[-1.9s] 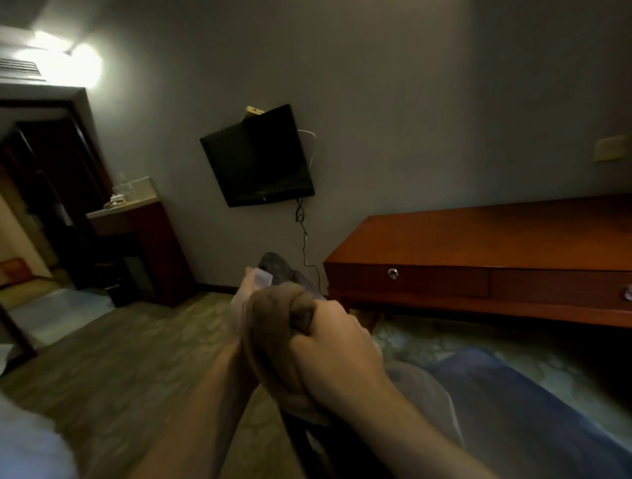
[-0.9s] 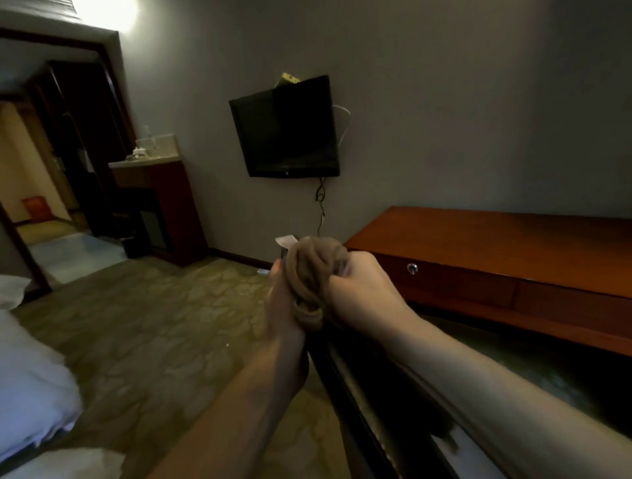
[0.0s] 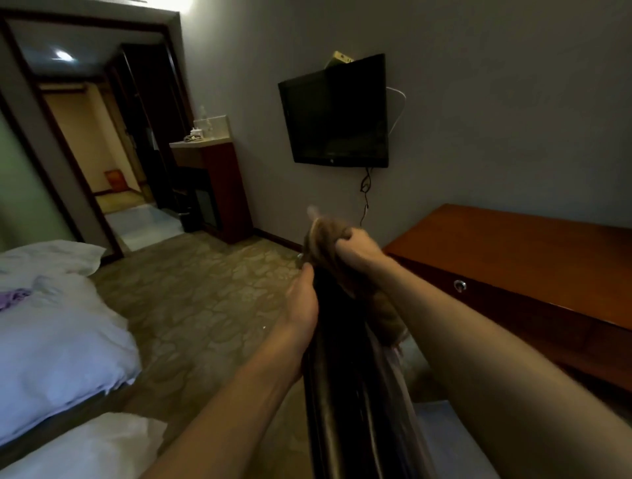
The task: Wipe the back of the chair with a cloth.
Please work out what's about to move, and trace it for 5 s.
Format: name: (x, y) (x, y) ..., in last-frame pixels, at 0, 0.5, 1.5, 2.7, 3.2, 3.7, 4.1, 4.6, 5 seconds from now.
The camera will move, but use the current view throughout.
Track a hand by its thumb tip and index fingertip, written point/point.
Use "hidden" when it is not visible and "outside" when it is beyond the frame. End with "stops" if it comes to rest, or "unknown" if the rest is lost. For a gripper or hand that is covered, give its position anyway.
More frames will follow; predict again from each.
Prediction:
brown cloth: (334, 252) (344, 286) (336, 460) (398, 381) (448, 291) (418, 286) (396, 283) (334, 393) outside
black leather swivel chair: (355, 380) (380, 456) outside (367, 453) (385, 399) (401, 351) (388, 368) (425, 418) outside
left hand: (313, 267)/(338, 274) (311, 283)/(313, 281) (304, 275)/(309, 273) (294, 288)/(301, 282) (309, 276)/(310, 271) (319, 265)/(318, 254) (313, 266)/(315, 257) (311, 289)/(301, 274) (297, 331)/(283, 306)
right hand: (330, 238)/(329, 242) (340, 281)/(335, 286) (339, 447)/(336, 429) (413, 351)/(413, 336) (457, 263)/(466, 248) unknown

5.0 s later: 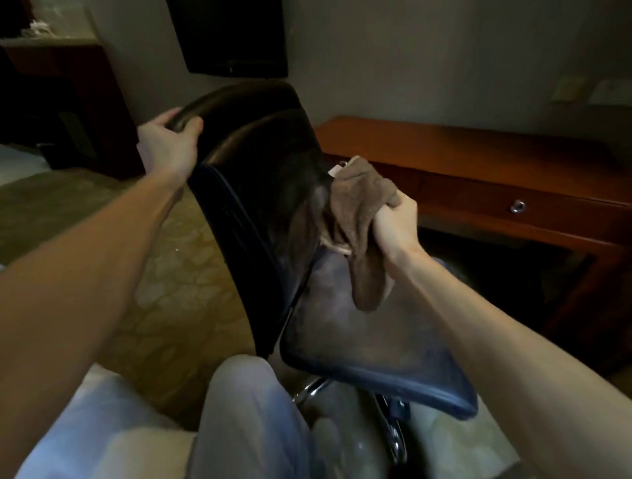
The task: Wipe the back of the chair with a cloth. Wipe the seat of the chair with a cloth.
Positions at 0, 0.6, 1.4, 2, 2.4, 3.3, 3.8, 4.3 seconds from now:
brown cloth: (357, 222) (357, 241) (341, 204) (412, 170) (384, 146) (341, 155) (300, 191) (281, 146)
black leather swivel chair: (291, 242) (293, 248) (289, 235) (315, 227) (318, 202) (319, 222) (334, 214) (322, 218)
left hand: (196, 112)/(182, 105) (196, 116)/(181, 109) (207, 111)/(202, 103) (222, 109)/(219, 107) (235, 106)/(234, 114) (234, 103)/(234, 116) (233, 112)/(235, 119) (237, 109)/(240, 116)
right hand: (360, 187)/(353, 193) (359, 202)/(352, 203) (345, 186)/(345, 179) (415, 157)/(431, 143) (380, 142)/(406, 124) (345, 158)/(356, 130) (257, 193)/(258, 170) (287, 159)/(284, 124)

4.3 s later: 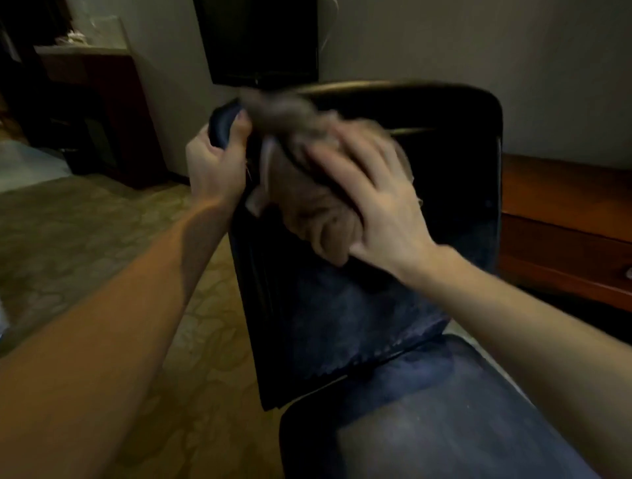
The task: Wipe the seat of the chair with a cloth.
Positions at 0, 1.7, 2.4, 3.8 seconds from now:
brown cloth: (311, 178) (325, 311) (354, 345) (293, 385)
black leather swivel chair: (365, 291) (371, 253) (388, 267) (385, 279)
left hand: (244, 117)/(249, 128) (237, 189)/(255, 225) (249, 187)/(267, 216) (261, 308)/(276, 324)
right hand: (318, 200)/(319, 143) (286, 315)/(291, 289) (368, 340)/(360, 311) (293, 386)/(302, 361)

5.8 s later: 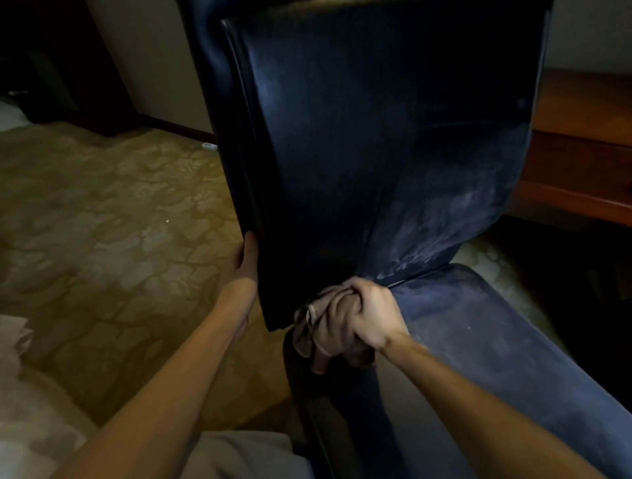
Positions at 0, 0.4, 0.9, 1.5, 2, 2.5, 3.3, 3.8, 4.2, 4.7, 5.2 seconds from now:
brown cloth: (331, 324) (408, 208) (405, 193) (371, 301) (508, 179) (415, 241) (335, 302) (462, 283) (408, 292) (470, 306) (539, 305)
black leather swivel chair: (390, 202) (382, 224) (405, 203) (427, 189) (420, 211) (414, 189) (419, 208) (420, 206) (440, 203) (479, 217) (480, 212)
left hand: (248, 230)/(265, 240) (267, 205)/(232, 197) (292, 177)/(255, 174) (303, 173)/(274, 159) (330, 143)/(273, 117) (333, 184)/(277, 165) (335, 187)/(282, 168) (331, 196)/(282, 177) (353, 193)/(300, 162) (393, 177)/(348, 145) (392, 177)/(346, 141)
right hand: (349, 304)/(339, 290) (431, 184)/(449, 150) (385, 197)/(398, 168) (360, 303)/(356, 285) (537, 160)/(573, 145) (394, 241)/(410, 219) (284, 311)/(287, 318) (459, 276)/(458, 271) (399, 297)/(385, 273) (482, 301)/(491, 308) (539, 301)/(548, 303)

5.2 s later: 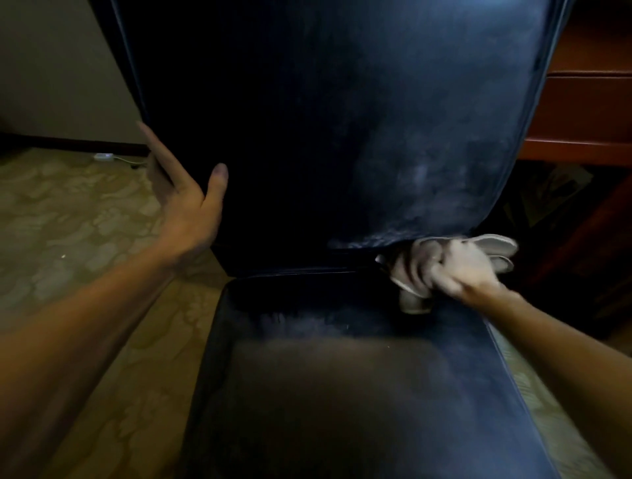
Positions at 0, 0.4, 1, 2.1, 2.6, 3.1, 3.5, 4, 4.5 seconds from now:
brown cloth: (434, 267) (338, 281) (505, 261) (386, 292) (423, 244) (187, 344) (349, 294) (146, 302) (373, 267)
black leather swivel chair: (341, 183) (339, 173) (337, 172) (319, 165) (306, 166) (253, 186) (257, 190) (241, 185) (248, 166)
left hand: (219, 163)/(141, 127) (217, 165)/(136, 131) (213, 182)/(126, 128) (148, 157)/(169, 158) (158, 185)/(158, 175) (36, 228)/(63, 197) outside/(70, 202) (29, 211)/(94, 210) (107, 188)/(70, 159)
right hand: (433, 263)/(444, 261) (303, 270)/(305, 271) (569, 242)/(555, 227) (450, 248)/(422, 240) (427, 216)/(416, 211) (221, 321)/(193, 320) (383, 273)/(366, 267) (125, 290)/(136, 283) (331, 266)/(335, 264)

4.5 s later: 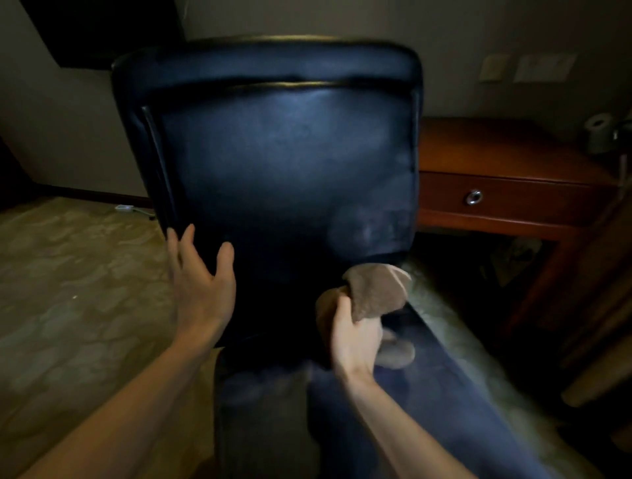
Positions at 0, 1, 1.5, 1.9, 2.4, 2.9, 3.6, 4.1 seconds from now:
brown cloth: (370, 301) (415, 133) (377, 280) (418, 229) (376, 200) (421, 311) (501, 140) (425, 315)
black leather swivel chair: (296, 232) (367, 222) (367, 224) (359, 226) (360, 225) (360, 228) (351, 217) (330, 224)
left hand: (223, 242)/(190, 223) (337, 217)/(302, 176) (309, 221)/(296, 184) (316, 222)/(297, 180) (313, 224)/(297, 182) (317, 221)/(297, 181) (374, 209)/(366, 166) (357, 219)/(350, 169)
right hand: (343, 299)/(344, 299) (412, 161)/(412, 123) (384, 304)/(373, 293) (436, 208)/(437, 205) (375, 234)/(363, 198) (449, 271)/(432, 269) (463, 169)/(468, 108) (428, 323)/(418, 291)

